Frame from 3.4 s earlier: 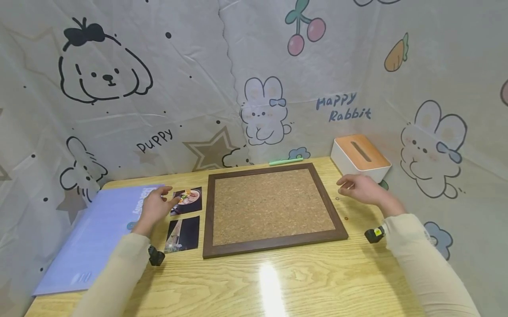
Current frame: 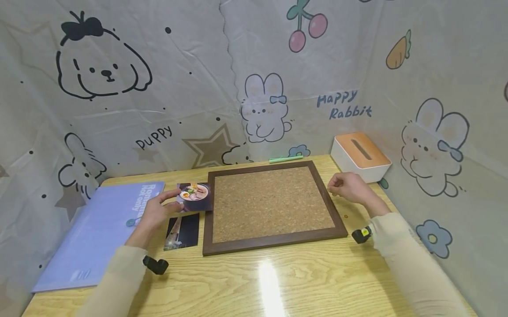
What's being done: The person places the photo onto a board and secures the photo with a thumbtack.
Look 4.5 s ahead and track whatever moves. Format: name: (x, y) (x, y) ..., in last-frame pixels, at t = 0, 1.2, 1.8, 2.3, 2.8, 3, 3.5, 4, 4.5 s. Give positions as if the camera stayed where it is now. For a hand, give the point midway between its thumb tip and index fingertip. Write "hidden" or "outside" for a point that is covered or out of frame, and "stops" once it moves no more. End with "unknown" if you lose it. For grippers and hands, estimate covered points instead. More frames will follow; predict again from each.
ramen bowl photo: (194, 196) (226, 207) (233, 212) (238, 214) stops
small brass thumbtack: (329, 190) (301, 191) (286, 192) (272, 195) (255, 198) (249, 200) (239, 201) stops
left hand: (184, 195) (214, 204) (221, 208) (227, 214) stops
right hand: (326, 188) (302, 190) (285, 190) (271, 195) (255, 200) (249, 201) (240, 202) stops

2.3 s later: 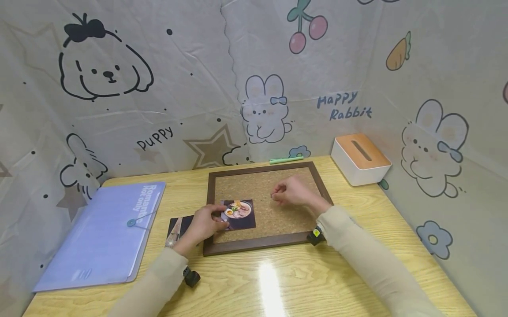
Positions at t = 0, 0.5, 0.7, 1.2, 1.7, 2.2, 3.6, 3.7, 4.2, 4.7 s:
small brass thumbtack: (272, 195) (256, 198) (249, 200) (240, 202) stops
left hand: (228, 215) (230, 216) (230, 216) (230, 216) (230, 216) (230, 216) (230, 216) (230, 216) (229, 214) (220, 207)
right hand: (272, 196) (256, 200) (250, 201) (241, 202) (240, 203) (240, 203) (241, 203) (241, 203) (242, 201) (252, 200)

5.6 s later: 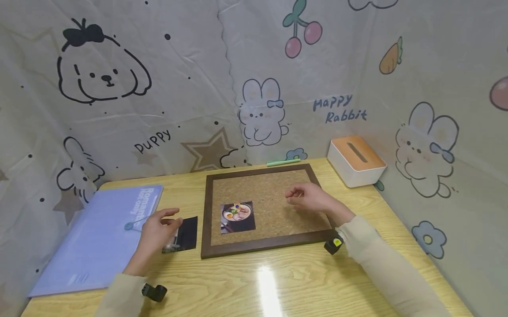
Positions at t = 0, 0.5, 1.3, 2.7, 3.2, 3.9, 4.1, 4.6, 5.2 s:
night tower photo: (183, 234) (183, 234) (181, 235) (180, 220) (191, 208) (223, 203) (234, 202) (256, 202) (274, 205)
small brass thumbtack: (343, 218) (343, 218) (343, 218) (345, 214) (338, 206) (328, 198) (324, 195) (313, 190) (299, 187)
left hand: (183, 212) (177, 221) (176, 230) (170, 218) (180, 207) (210, 200) (221, 199) (244, 199) (262, 200)
right hand: (286, 198) (306, 197) (332, 203) (342, 206) (335, 203) (326, 195) (322, 192) (311, 186) (298, 185)

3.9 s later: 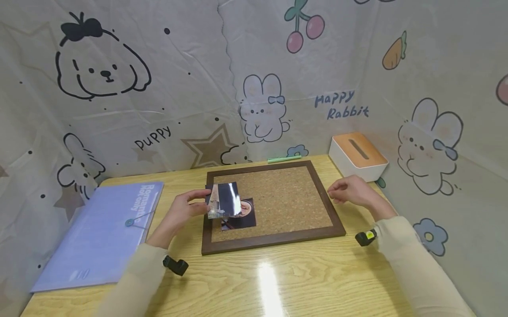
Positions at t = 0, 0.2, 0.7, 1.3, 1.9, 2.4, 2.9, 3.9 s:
night tower photo: (224, 200) (235, 199) (257, 199) (275, 202) (286, 205) (290, 207) stops
small brass thumbtack: (329, 195) (325, 192) (314, 188) (300, 184) (294, 187) (289, 194) stops
left hand: (211, 197) (221, 196) (245, 196) (263, 197) (274, 201) (277, 204) stops
right hand: (327, 192) (323, 189) (312, 184) (299, 182) (294, 184) (289, 193) stops

